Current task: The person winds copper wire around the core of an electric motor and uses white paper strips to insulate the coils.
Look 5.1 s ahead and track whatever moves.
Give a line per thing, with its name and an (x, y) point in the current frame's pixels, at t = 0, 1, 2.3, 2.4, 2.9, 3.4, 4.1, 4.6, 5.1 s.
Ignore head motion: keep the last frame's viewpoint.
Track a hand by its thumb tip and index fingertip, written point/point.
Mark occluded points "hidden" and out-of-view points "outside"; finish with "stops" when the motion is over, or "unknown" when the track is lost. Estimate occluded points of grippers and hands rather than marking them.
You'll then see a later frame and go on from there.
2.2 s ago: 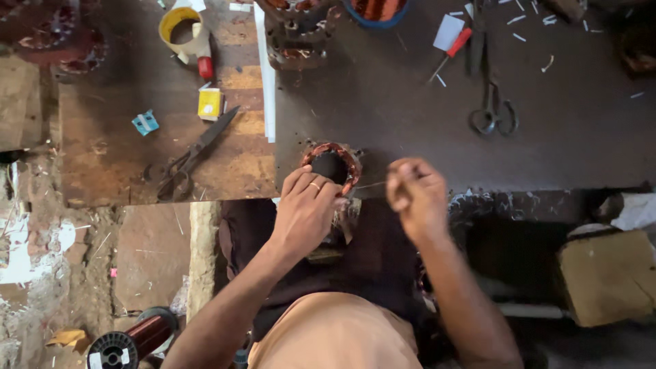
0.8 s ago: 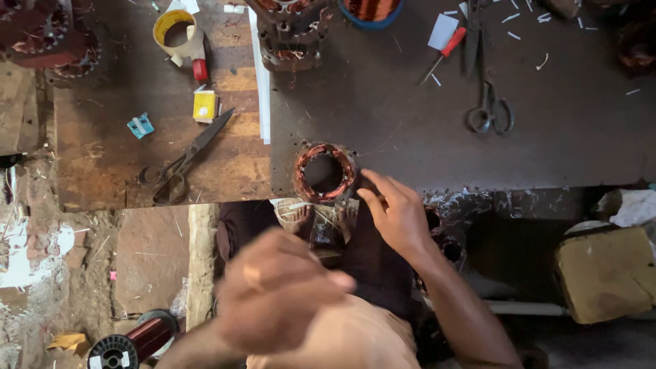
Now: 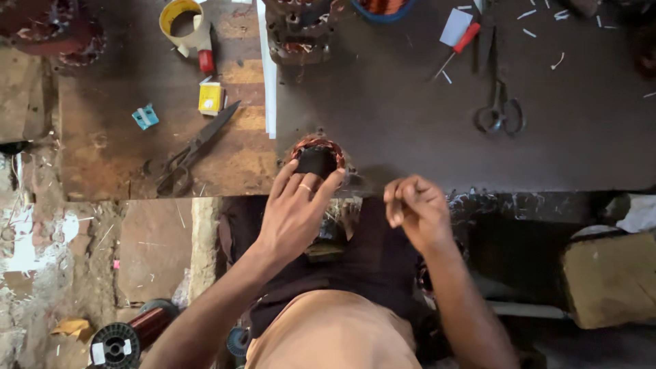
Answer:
small motor stator with copper windings: (317, 163) (315, 163) (330, 156) (330, 158) (328, 156) (316, 159) (315, 159) (329, 168) (329, 167)
thin copper lead wire: (369, 192) hidden hidden hidden (379, 196) (374, 174) (340, 177) (365, 191) (364, 184)
left hand: (315, 200)/(339, 168) (336, 202)/(339, 193) (335, 203)/(347, 197) (340, 204)/(349, 200) (340, 211)/(346, 207) (371, 350)/(390, 340) (315, 196)/(324, 178) (332, 207)/(330, 191) (333, 199)/(343, 177)
right hand: (410, 185)/(401, 196) (476, 211)/(463, 217) (355, 217)/(356, 210) (359, 205)/(363, 197) (402, 208)/(407, 201) (399, 204)/(397, 191) (360, 176)/(355, 173) (395, 174)/(389, 175) (390, 165)/(382, 168)

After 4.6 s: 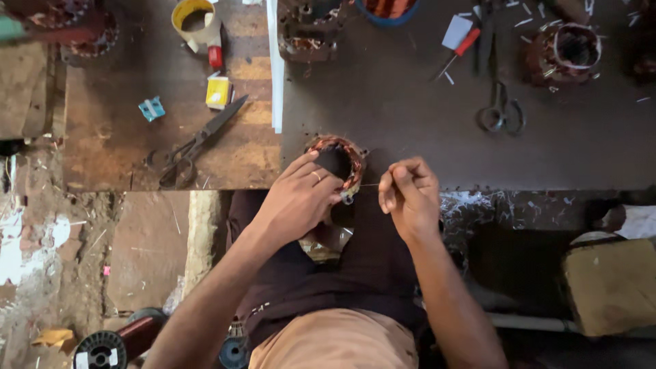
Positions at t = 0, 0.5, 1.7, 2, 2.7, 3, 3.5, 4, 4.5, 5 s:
thin copper lead wire: (370, 186) (370, 178) (379, 192) (381, 195) (387, 203) (367, 226) (373, 224) (376, 225) (373, 234) (362, 241)
left hand: (339, 199)/(337, 183) (340, 192)/(350, 170) (344, 192)/(339, 183) (350, 192)/(348, 175) (349, 195)/(358, 158) (348, 197)/(355, 155) (352, 201)/(360, 193) (340, 188)/(343, 183) (345, 199)/(345, 196) (341, 208)/(347, 199)
right hand: (400, 169)/(394, 170) (396, 160)/(388, 163) (383, 209)/(382, 212) (420, 193)/(419, 190) (429, 201)/(427, 200) (387, 243)/(386, 245) (395, 248)/(393, 246) (406, 235)/(405, 237) (404, 263)/(401, 260) (381, 273)/(382, 270)

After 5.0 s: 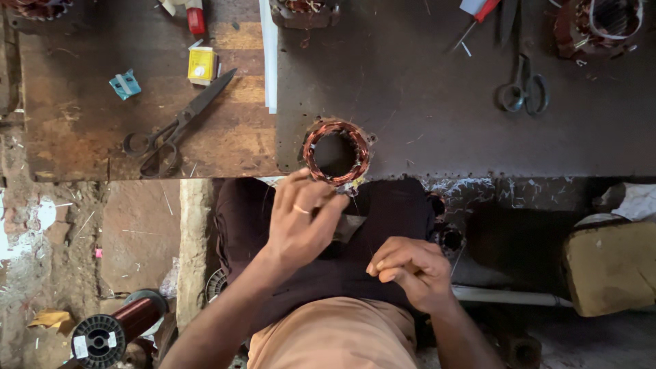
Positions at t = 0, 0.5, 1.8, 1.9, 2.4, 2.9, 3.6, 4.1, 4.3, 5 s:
thin copper lead wire: (361, 236) (352, 202) (350, 207) (350, 204) (344, 200) (362, 217) (345, 190) (358, 209) (359, 213) (383, 166)
left hand: (337, 201)/(345, 193) (343, 214)/(348, 208) (345, 216)/(345, 211) (342, 216)/(344, 212) (339, 213)/(337, 209) (355, 228)/(358, 223) (337, 190)/(342, 172) (347, 189)/(349, 173) (357, 200)/(364, 185) (363, 176)/(338, 126)
right hand: (381, 272)/(382, 268) (361, 198)/(363, 186) (353, 215)/(360, 194) (347, 211)/(356, 190) (348, 201)/(353, 192) (375, 257)/(375, 251) (371, 180)/(365, 183) (384, 218)/(377, 215) (396, 221)/(389, 218) (419, 161)/(411, 160)

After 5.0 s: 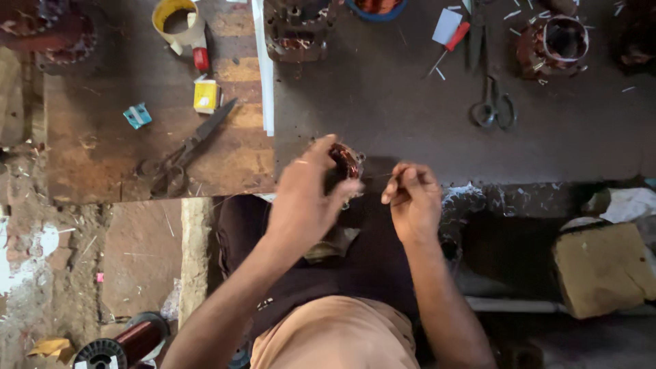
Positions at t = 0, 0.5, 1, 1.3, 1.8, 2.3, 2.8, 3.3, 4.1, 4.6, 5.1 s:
small motor stator with copper windings: (336, 168) (325, 159) (323, 159) (324, 163) (327, 161) (334, 165) (333, 164) (330, 163) stops
thin copper lead wire: (377, 177) (370, 201) (362, 229) (359, 213) (366, 179) (352, 185) (373, 185) (371, 206) (377, 187) hidden hidden
left hand: (358, 185)/(332, 140) (325, 200)/(351, 157) (326, 197)/(342, 161) (368, 250)/(372, 238) (359, 182)/(346, 167) (342, 193)/(345, 172) (339, 200)/(336, 187) (340, 197)/(351, 177) (334, 166)/(332, 152) (333, 209)/(372, 164) (338, 196)/(343, 148)
right hand: (410, 171)/(403, 171) (363, 237)/(356, 246) (385, 255)/(376, 258) (413, 223)/(405, 225) (380, 168)/(374, 164) (370, 179)/(362, 180) (411, 163)/(402, 165) (412, 201)/(405, 202) (403, 177)/(406, 173) (376, 198)/(373, 196) (337, 248)/(336, 257)

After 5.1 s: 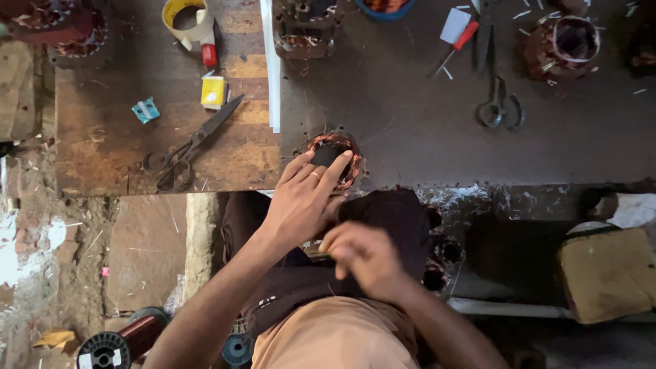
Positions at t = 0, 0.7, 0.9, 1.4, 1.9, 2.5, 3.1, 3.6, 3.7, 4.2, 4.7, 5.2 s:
small motor stator with copper windings: (332, 161) (328, 160) (328, 160) (328, 163) (326, 166) (324, 168) (324, 169) (323, 169) (323, 169) (321, 168) (328, 160) (326, 158)
thin copper lead wire: hidden (368, 234) (372, 220) (379, 189) (370, 201) (357, 218) hidden hidden hidden (381, 179) (366, 206) (348, 235)
left hand: (340, 197)/(344, 149) (354, 221)/(361, 201) (379, 265)/(379, 252) (359, 188)/(343, 164) (334, 201)/(339, 181) (325, 200)/(333, 188) (357, 223)/(361, 212) (332, 201)/(339, 176) (331, 201)/(342, 177) (356, 287)/(356, 227) (334, 195)/(359, 154) (332, 198)/(349, 151)
right hand: (339, 249)/(338, 257) (390, 262)/(385, 263) (392, 203)/(386, 192) (402, 185)/(394, 184) (364, 228)/(358, 236) (401, 226)/(391, 230) (355, 203)/(346, 188) (431, 209)/(415, 192) (425, 195)/(409, 171) (430, 178)/(418, 186) (351, 257)/(354, 261) (373, 275)/(366, 283)

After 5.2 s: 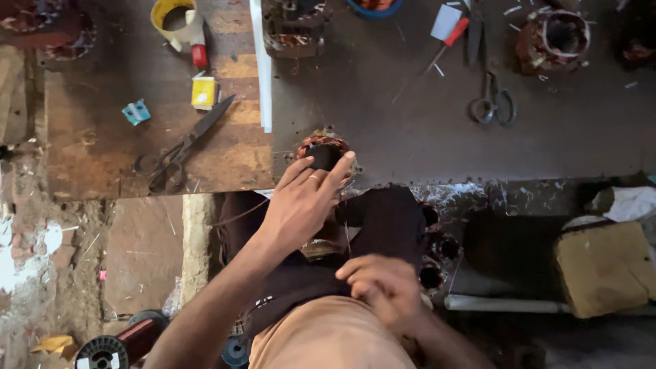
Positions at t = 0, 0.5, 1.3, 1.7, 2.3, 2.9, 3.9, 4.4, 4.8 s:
small motor stator with copper windings: (325, 159) (326, 173) stops
thin copper lead wire: (347, 236) (364, 215) (392, 180) (359, 192) hidden hidden hidden (377, 139) hidden
left hand: (331, 199)/(347, 152) (359, 232)/(370, 214) (329, 225)/(331, 225) (357, 196)/(355, 186) (337, 162)/(338, 164) (299, 169)/(292, 168) (348, 198)/(358, 189) (353, 152)/(358, 147) (245, 212)/(265, 199)
right hand: (372, 275)/(366, 284) (434, 261)/(414, 258) (429, 188)/(433, 183) (368, 189)/(374, 182) (337, 181)/(332, 173) (353, 188)/(344, 179) (333, 121)/(339, 119) (400, 121)/(392, 120) (396, 160)/(393, 150)

